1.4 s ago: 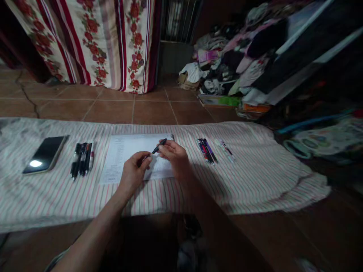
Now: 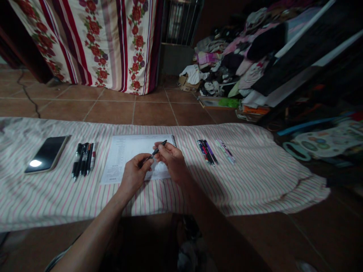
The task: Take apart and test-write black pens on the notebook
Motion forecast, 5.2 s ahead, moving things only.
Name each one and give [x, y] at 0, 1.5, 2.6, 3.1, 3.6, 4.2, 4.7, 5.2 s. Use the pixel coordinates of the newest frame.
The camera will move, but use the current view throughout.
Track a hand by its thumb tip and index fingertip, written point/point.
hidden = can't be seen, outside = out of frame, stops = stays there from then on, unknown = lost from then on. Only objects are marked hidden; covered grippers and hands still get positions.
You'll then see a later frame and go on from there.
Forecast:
black pen: [154, 153] [153, 154] [154, 159] [166, 188] outside hidden hidden hidden
left hand: [155, 160]/[153, 157] [152, 161]/[152, 156] [153, 166]/[153, 163] [164, 199]/[162, 187] outside unknown
right hand: [158, 145]/[156, 145] [159, 148]/[157, 143] [157, 157]/[156, 154] [177, 187]/[171, 175] unknown

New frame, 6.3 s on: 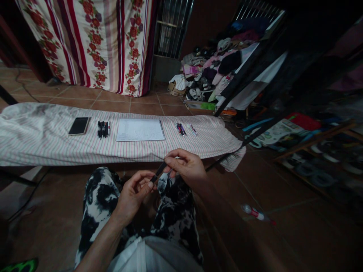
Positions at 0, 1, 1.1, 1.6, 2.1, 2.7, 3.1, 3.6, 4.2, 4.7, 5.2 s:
right hand: [164, 158]/[166, 159] [162, 163]/[167, 160] [162, 163]/[165, 159] [163, 161]/[165, 162] [162, 159]/[163, 160] [160, 164]/[163, 163] [162, 164]/[160, 160] [163, 165]/[159, 161] [164, 165]/[157, 162] [160, 166]/[171, 172] [159, 166]/[176, 174]

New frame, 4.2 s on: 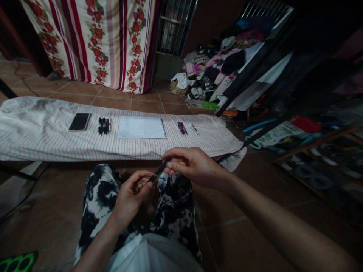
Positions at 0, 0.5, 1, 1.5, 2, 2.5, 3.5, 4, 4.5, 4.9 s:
right hand: [167, 164]/[160, 161] [163, 165]/[174, 171] [161, 164]/[178, 173] [159, 167]/[170, 171] [158, 167]/[157, 157] [156, 168]/[158, 164] [158, 168]/[165, 166] [158, 165]/[162, 162] [155, 175]/[155, 164] [163, 174]/[152, 166]

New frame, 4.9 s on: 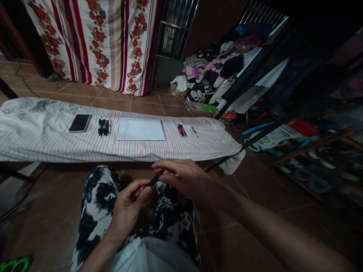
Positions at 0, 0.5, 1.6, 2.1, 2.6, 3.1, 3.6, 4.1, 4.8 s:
right hand: [163, 176]/[152, 168] [162, 174]/[159, 174] [162, 170]/[162, 173] [163, 171]/[163, 175] [164, 169]/[161, 170] [164, 168]/[159, 166] [161, 166]/[164, 171] [160, 163]/[153, 159] [156, 164]/[161, 163]

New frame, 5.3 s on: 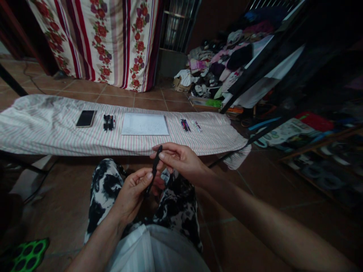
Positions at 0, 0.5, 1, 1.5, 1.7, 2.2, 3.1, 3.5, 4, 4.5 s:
black pen: [154, 171] [154, 171] [154, 172] [154, 172] [154, 171] [153, 173] [154, 175] [154, 179] [156, 183] [157, 185]
left hand: [157, 173]/[160, 175] [156, 173]/[159, 174] [157, 174]/[160, 174] [156, 174]/[159, 176] [155, 174]/[159, 175] [155, 175]/[159, 176] [155, 178]/[158, 177] [156, 181]/[158, 181] [156, 185]/[159, 188] [157, 186]/[160, 189]
right hand: [158, 155]/[153, 151] [156, 158]/[156, 154] [156, 162]/[159, 159] [156, 165]/[160, 160] [157, 164]/[155, 157] [155, 167]/[158, 162] [161, 171]/[160, 167] [166, 174]/[167, 178] [166, 181]/[169, 184] [168, 185]/[171, 187]

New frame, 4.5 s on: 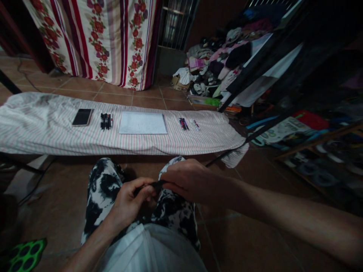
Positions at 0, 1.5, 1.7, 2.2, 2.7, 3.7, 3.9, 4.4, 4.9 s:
black pen: [155, 184] [154, 184] [153, 183] [153, 185] [152, 186] [157, 195] [154, 191] [152, 187] [151, 175]
left hand: [154, 186]/[158, 189] [148, 189]/[154, 182] [148, 189]/[153, 181] [148, 190]/[145, 203] [148, 191]/[153, 189] [152, 201]/[158, 194] [151, 198]/[154, 189] [151, 192]/[154, 192] [153, 180]/[155, 183]
right hand: [165, 184]/[169, 187] [161, 186]/[166, 190] [162, 187]/[164, 188] [164, 184]/[170, 187] [162, 186]/[169, 190] [162, 187]/[168, 206] [160, 187]/[162, 203] [161, 185]/[159, 189] [156, 170]/[156, 170]

